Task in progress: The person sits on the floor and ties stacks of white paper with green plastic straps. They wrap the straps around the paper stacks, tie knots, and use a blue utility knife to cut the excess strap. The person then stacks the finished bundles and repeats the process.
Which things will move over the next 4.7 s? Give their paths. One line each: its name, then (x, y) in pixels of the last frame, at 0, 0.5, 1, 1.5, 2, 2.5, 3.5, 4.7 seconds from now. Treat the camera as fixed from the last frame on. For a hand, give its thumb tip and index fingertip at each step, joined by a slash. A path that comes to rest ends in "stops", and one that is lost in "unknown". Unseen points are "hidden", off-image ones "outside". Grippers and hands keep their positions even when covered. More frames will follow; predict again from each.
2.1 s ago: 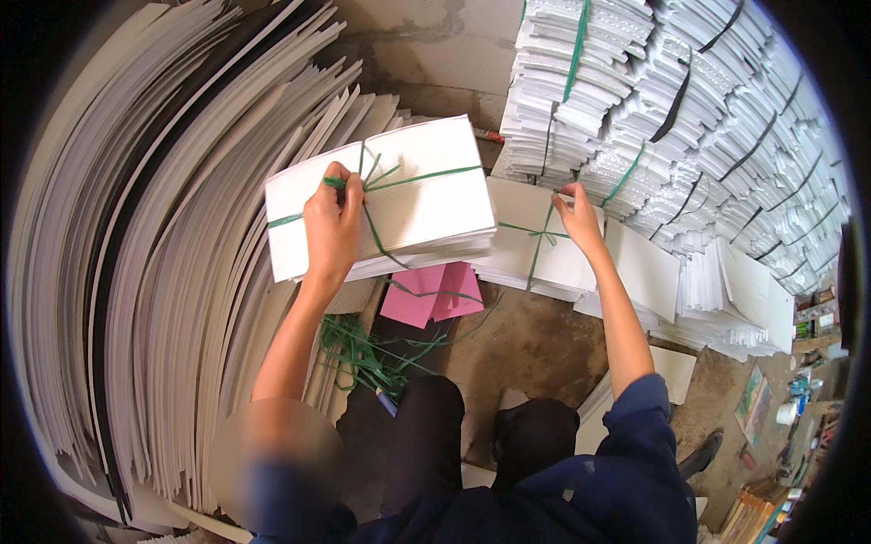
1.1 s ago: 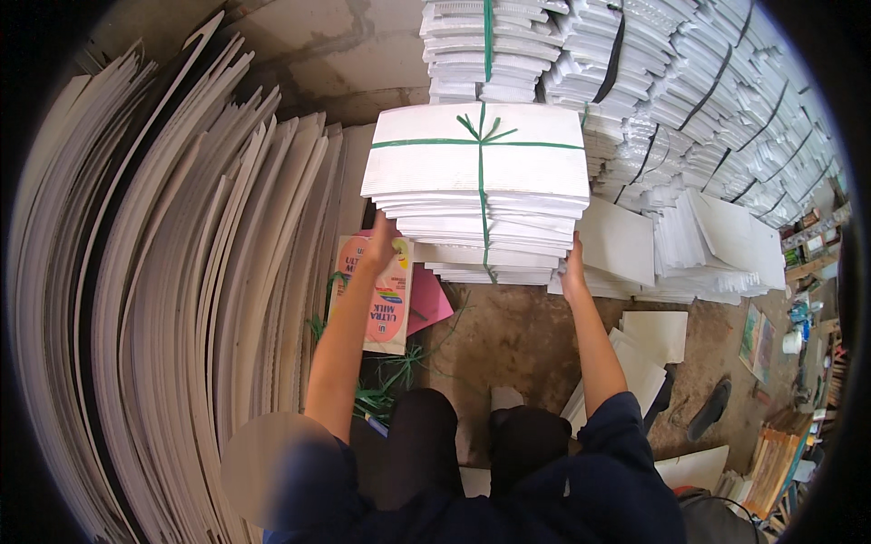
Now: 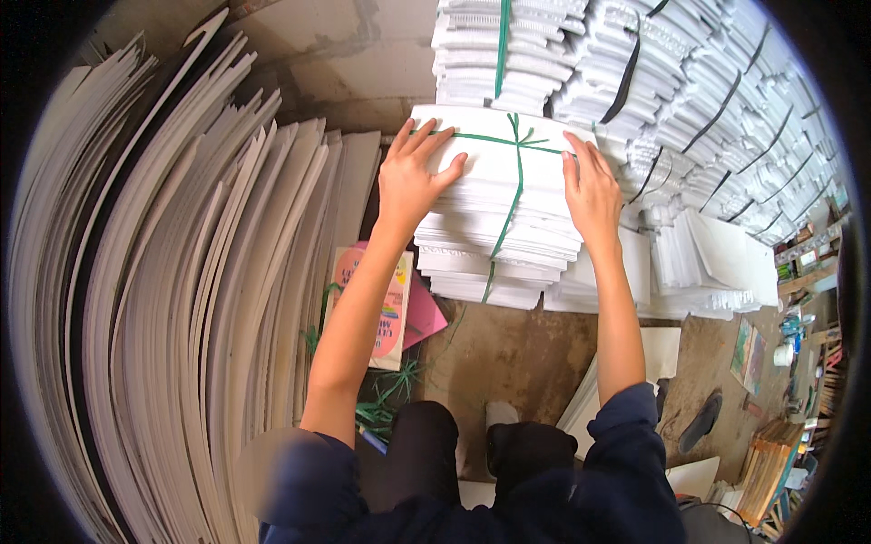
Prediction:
long green plastic strap: hidden hidden hidden hidden hidden hidden (549, 324) (326, 305)
tangle of green plastic straps: (381, 397) (381, 397) (381, 397) (381, 397) (381, 397) (337, 399) (344, 435) (320, 421)
left hand: (462, 155)/(453, 130) (460, 158)/(450, 130) (539, 280)/(543, 241) (446, 389)/(456, 371) (356, 430)/(355, 412) (370, 421)/(364, 413) (474, 352)/(464, 353) (289, 356)/(279, 339)
right hand: (567, 155)/(572, 136) (577, 168)/(597, 143) (629, 411)/(627, 410) (586, 405)/(581, 401) (420, 412)/(408, 402) (402, 412)/(399, 402) (605, 341)/(636, 319) (369, 285)/(370, 266)

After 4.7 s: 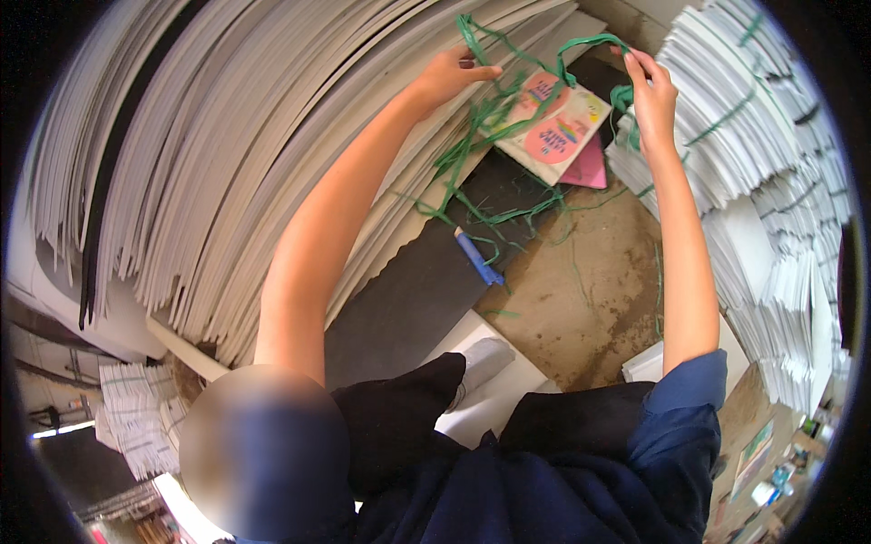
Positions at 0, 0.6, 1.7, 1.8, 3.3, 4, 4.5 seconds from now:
long green plastic strap: (572, 48) (461, 165) (571, 167) (574, 163) (702, 218) (691, 199) (731, 243)
tangle of green plastic straps: (474, 150) (480, 133) (499, 144) stops
left hand: (493, 68)/(478, 61) (439, 220)/(435, 211) (434, 192)/(426, 188) (424, 182)/(416, 180) (700, 144)/(681, 120) (695, 140)/(695, 133) (714, 265)/(704, 238)
right hand: (628, 55)/(626, 51) (451, 227)/(449, 206) (730, 133)/(725, 144) (756, 148)/(748, 154) (700, 269)/(719, 237) (685, 255)/(708, 226) (733, 245)/(726, 233)

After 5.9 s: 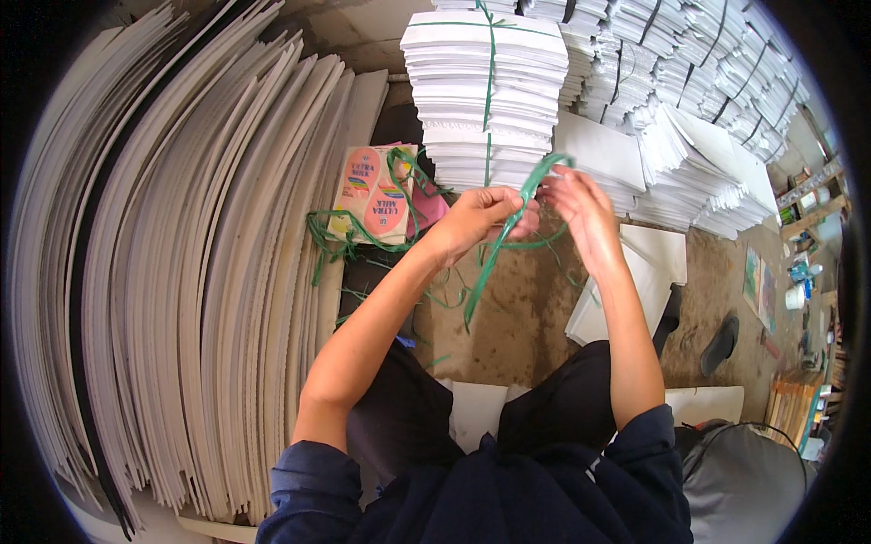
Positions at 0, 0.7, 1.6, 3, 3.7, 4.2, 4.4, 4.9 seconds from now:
long green plastic strap: (525, 197) (480, 193) (515, 179) (515, 194) (512, 204) (523, 192) stops
left hand: (521, 197)/(530, 204) (378, 152)/(358, 150) (499, 170)/(512, 192) (514, 194)/(515, 206) (508, 204)/(506, 214) (515, 203)/(510, 190) (519, 195)/(520, 192) (515, 191)/(518, 197)
right hand: (559, 179)/(546, 175) (541, 205)/(542, 229) (536, 199)/(544, 203) (526, 203)/(533, 174) (523, 206)/(535, 178) (530, 198)/(552, 166) (530, 196)/(549, 173) (532, 190)/(552, 167)

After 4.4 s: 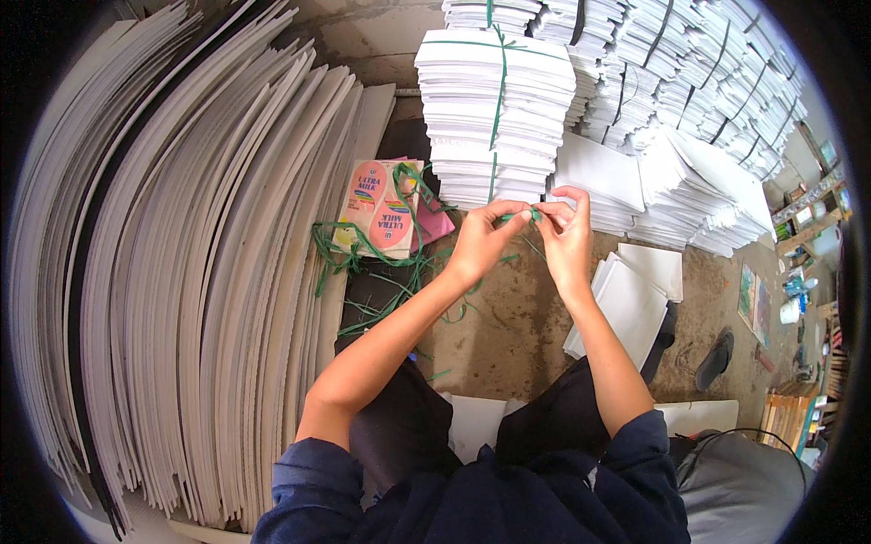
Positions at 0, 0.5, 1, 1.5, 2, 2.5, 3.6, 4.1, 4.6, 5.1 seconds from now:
long green plastic strap: (533, 214) (534, 208) (527, 212) (537, 215) (478, 195) (535, 217) (524, 220) (554, 244) (524, 221) (518, 228)
left hand: (529, 215)/(529, 212) (524, 211)/(526, 217) (514, 206)/(511, 218) (523, 207)/(513, 225) (464, 194)/(457, 209) (521, 216)/(506, 226) (523, 220)/(522, 220) (539, 261)/(538, 254) (520, 229)/(518, 226) (515, 221)/(512, 220)
right hand: (538, 216)/(557, 194) (541, 211)/(560, 189) (533, 214)/(566, 173) (543, 210)/(568, 186) (588, 208)/(606, 188) (549, 208)/(573, 191) (544, 208)/(560, 185) (567, 193)/(577, 179) (536, 221)/(550, 189) (527, 227)/(542, 192)

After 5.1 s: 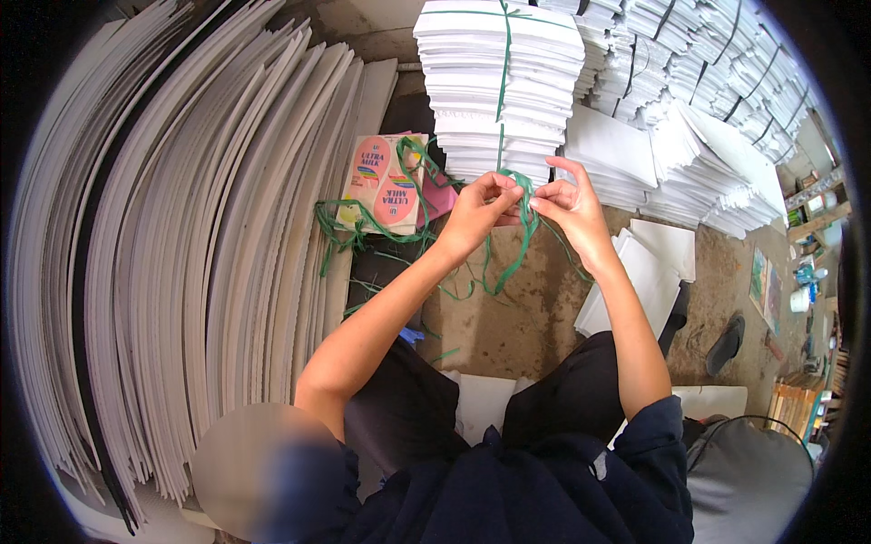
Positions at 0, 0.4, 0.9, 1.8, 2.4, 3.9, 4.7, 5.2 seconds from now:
long green plastic strap: (524, 201) (521, 203) (518, 229) (575, 282) (509, 297) (519, 311) (510, 293) (522, 311)
left hand: (521, 194)/(517, 192) (519, 196)/(513, 190) (432, 156)/(433, 174) (374, 236)/(366, 221) (470, 310)/(473, 295) (504, 301)/(502, 290) (431, 275)/(430, 260) (447, 259)/(444, 255)
right hand: (533, 200)/(548, 163) (528, 206)/(540, 170) (599, 189)/(604, 163) (642, 294)/(646, 267) (513, 317)/(500, 297) (534, 313)/(533, 314) (558, 316)/(562, 303) (595, 329)/(594, 320)

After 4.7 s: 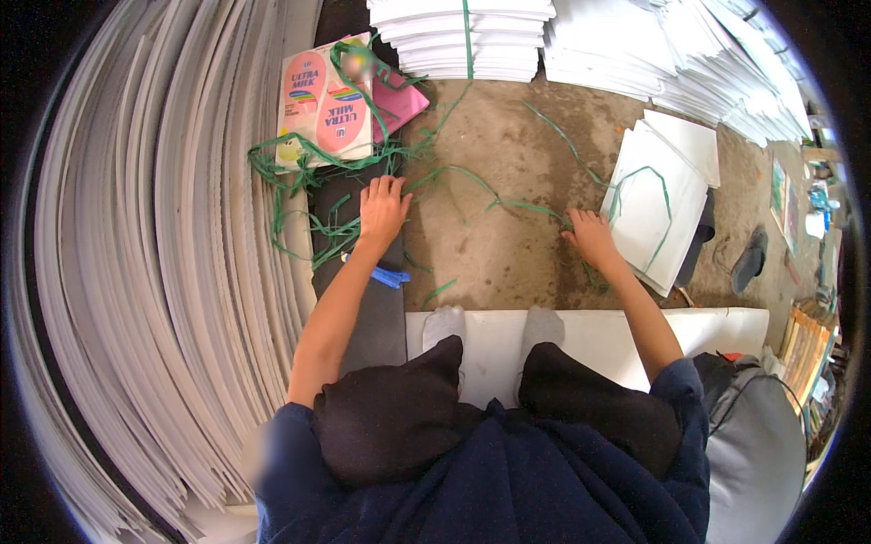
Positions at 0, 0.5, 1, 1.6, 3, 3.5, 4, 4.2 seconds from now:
long green plastic strap: (510, 204) (528, 225) (532, 222) (508, 225) stops
long green plastic strap: hidden hidden hidden hidden hidden (386, 184) (437, 92) (529, 87)
left hand: (409, 197)/(403, 179) (426, 173)/(421, 169) (424, 162)/(416, 161) (488, 198)/(481, 163) (368, 229)/(361, 217) (335, 293)/(326, 283) (325, 279)/(318, 270) (328, 232)/(318, 221)
right hand: (571, 227)/(574, 211) (619, 247)/(617, 235) (669, 264)/(677, 260) (563, 200)/(560, 183) (546, 209)/(544, 208) (401, 188)/(393, 182) (489, 88)/(486, 86) (587, 105)/(582, 101)

